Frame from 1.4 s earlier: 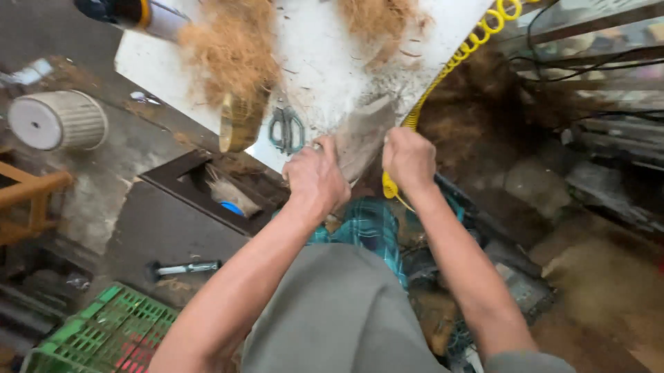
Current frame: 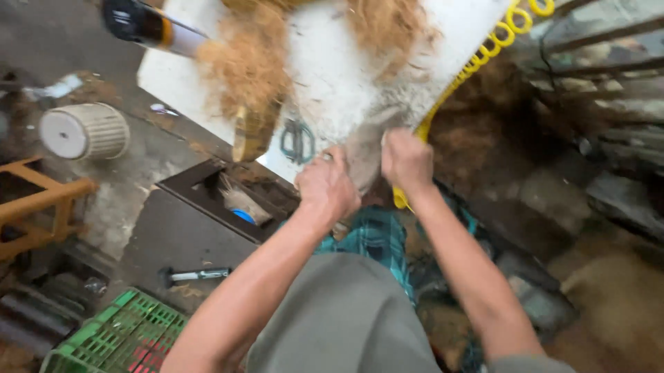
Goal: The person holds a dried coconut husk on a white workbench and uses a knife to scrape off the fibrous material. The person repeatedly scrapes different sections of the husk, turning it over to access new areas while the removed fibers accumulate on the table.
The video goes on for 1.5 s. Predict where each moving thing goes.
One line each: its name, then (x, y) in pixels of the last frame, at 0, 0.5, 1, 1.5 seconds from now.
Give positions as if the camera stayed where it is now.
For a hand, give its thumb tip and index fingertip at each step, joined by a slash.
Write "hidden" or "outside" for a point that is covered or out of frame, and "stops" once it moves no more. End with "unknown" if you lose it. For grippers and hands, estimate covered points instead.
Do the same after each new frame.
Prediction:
scraping knife: (385, 138) (392, 130) (396, 120) (387, 139)
right hand: (389, 143)/(389, 147) (395, 131)/(398, 139) (400, 119)/(401, 127) (389, 138)/(392, 146)

